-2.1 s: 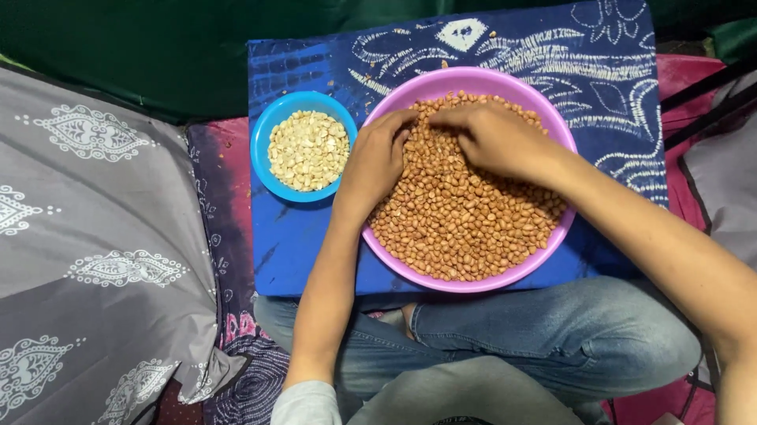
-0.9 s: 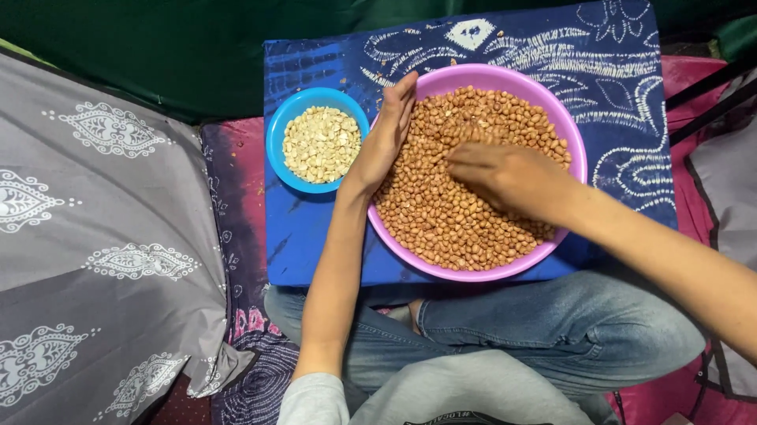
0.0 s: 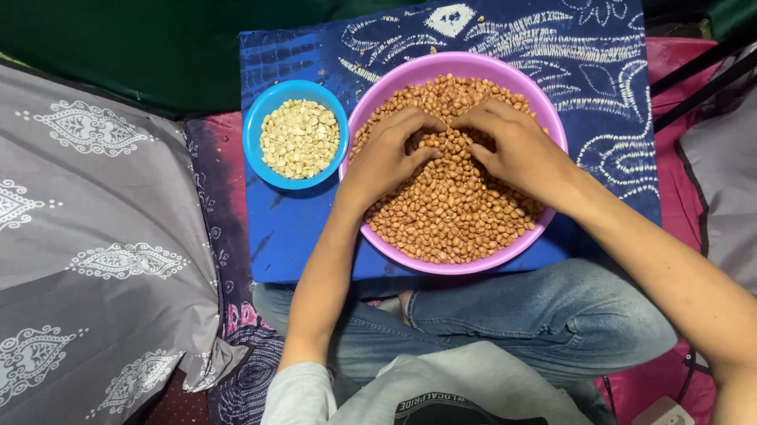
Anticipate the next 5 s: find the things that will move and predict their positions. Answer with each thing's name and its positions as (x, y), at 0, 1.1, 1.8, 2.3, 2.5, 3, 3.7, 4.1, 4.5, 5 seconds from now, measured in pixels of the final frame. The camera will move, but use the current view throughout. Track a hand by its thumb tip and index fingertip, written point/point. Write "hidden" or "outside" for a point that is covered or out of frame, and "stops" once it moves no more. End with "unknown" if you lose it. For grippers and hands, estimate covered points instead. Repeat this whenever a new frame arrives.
peanut: hidden (450, 145) (449, 145) (453, 143) (452, 144) (455, 155) (452, 162) stops
left hand: (437, 155)/(445, 130) (444, 148)/(449, 118) (447, 146)/(449, 129) (447, 141)/(451, 137) (445, 143)/(447, 137) (449, 161)/(452, 149) (441, 169)/(443, 165) (443, 166)/(445, 165) (448, 161)/(447, 157) (445, 162)/(445, 159)
right hand: (475, 152)/(456, 125) (460, 148)/(451, 127) (460, 146)/(469, 94) (460, 144)/(470, 97) (461, 143)/(474, 92) (466, 153)/(474, 92) (466, 158)/(467, 109) (461, 162)/(463, 113) (463, 157)/(467, 112) (459, 162)/(462, 116)

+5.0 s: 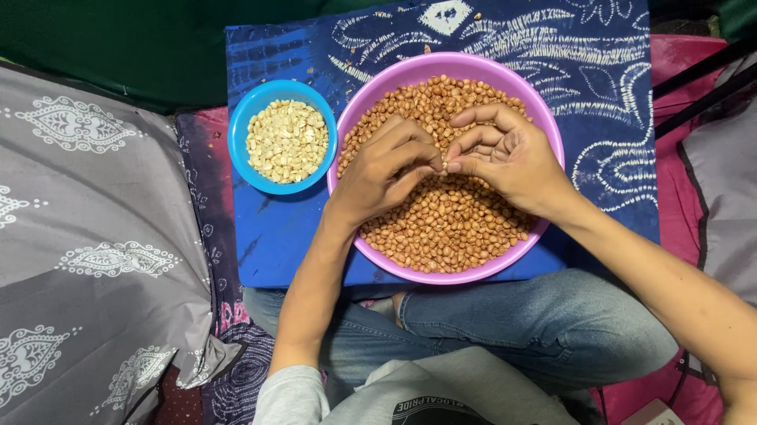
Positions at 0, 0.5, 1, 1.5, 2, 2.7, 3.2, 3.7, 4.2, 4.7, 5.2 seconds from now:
peanut: (445, 165) (444, 148) (442, 156) (441, 153) (441, 146) (442, 150) (446, 146) stops
left hand: (440, 165)/(439, 162) (435, 151)/(441, 147) (433, 156)/(436, 153) (434, 150)/(440, 150) (436, 150)/(441, 142) (434, 146)/(441, 155) (439, 149)/(443, 148) (432, 145)/(435, 145) (434, 146)/(439, 145) (435, 142)/(441, 136) (436, 149)/(442, 143)
right hand: (454, 165)/(458, 116) (452, 149)/(469, 105) (445, 161)/(460, 98) (451, 146)/(455, 110) (451, 146)/(464, 90) (452, 147)/(457, 107) (451, 147)/(474, 85) (450, 152)/(472, 94) (450, 147)/(471, 97) (453, 140)/(471, 96) (452, 146)/(463, 109)

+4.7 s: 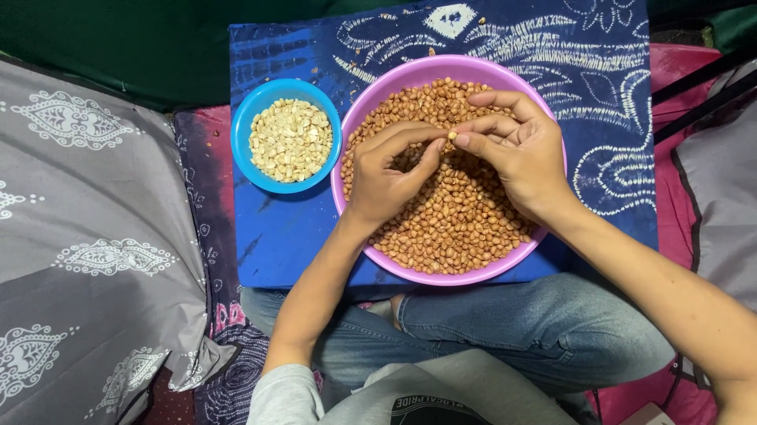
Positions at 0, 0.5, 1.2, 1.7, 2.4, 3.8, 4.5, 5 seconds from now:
peanut: (452, 136) (452, 140) (445, 151) (451, 159) (437, 146) stops
left hand: (439, 140)/(446, 134) (440, 147)/(446, 141) (436, 136)/(432, 143) (441, 137)/(425, 145) (427, 138)/(446, 133) (433, 143)/(449, 135) (430, 143)/(434, 128) (436, 145)/(442, 133)
right hand: (458, 139)/(476, 95) (456, 144)/(468, 107) (455, 156)/(452, 128) (454, 164)/(453, 133) (449, 158)/(441, 147) (455, 159)/(471, 84) (444, 149)/(473, 82) (445, 154)/(471, 87)

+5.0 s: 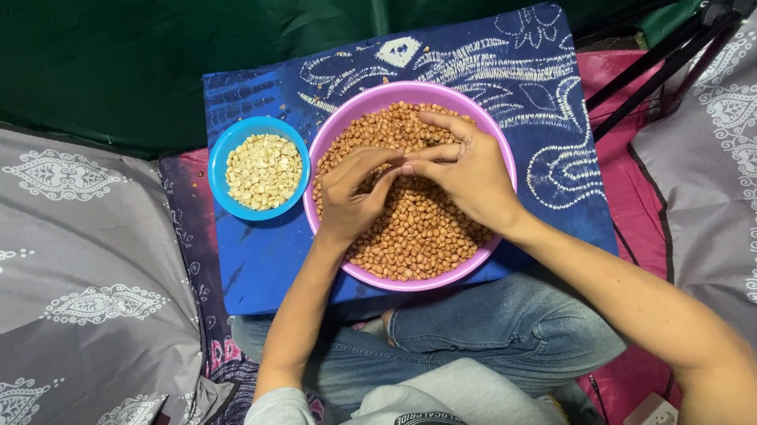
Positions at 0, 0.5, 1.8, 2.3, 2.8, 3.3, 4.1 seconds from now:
right hand: (406, 170)/(422, 110) (410, 170)/(419, 118) (402, 169)/(414, 124) (403, 168)/(414, 125) stops

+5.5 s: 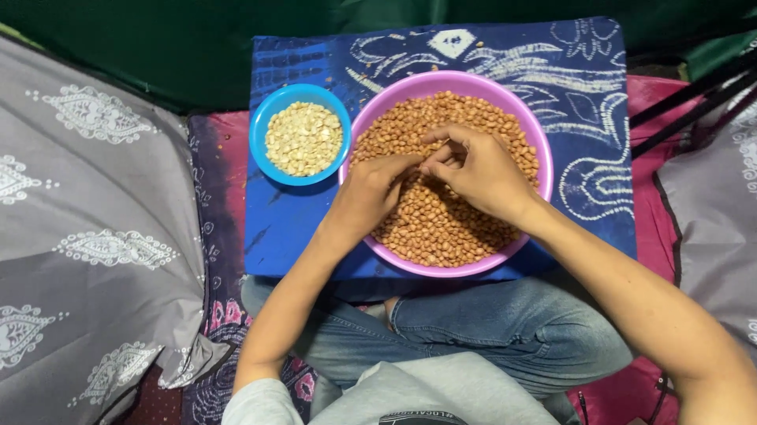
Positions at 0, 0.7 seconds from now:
peanut: (421, 163) (344, 144)
left hand: (404, 174)/(422, 161) (330, 146)/(347, 138)
right hand: (432, 172)/(422, 143) (372, 152)/(345, 119)

